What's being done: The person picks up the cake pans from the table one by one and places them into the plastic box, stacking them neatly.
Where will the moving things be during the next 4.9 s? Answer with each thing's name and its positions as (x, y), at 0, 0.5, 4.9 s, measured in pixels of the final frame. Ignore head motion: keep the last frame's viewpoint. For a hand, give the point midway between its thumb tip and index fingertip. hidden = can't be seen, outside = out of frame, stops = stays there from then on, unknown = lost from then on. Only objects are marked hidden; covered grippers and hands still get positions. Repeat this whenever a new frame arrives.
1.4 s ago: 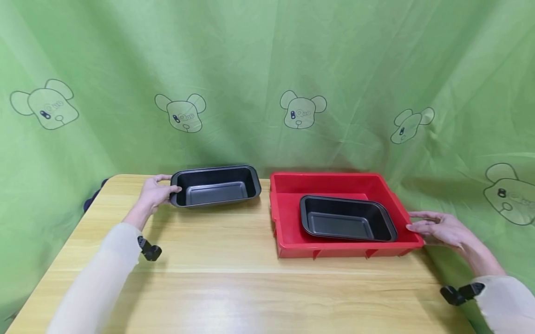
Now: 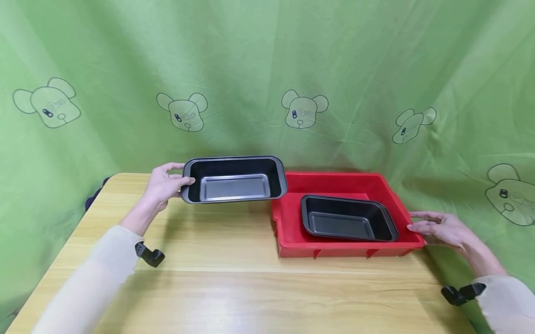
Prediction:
black rectangular cake pan: (234, 180) (253, 180) (349, 214)
left hand: (206, 174) (222, 173) (320, 200)

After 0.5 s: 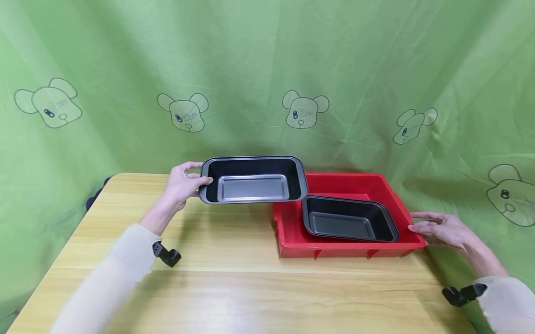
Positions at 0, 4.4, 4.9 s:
black rectangular cake pan: (253, 180) (349, 214) (349, 216)
left hand: (223, 173) (321, 200) (322, 202)

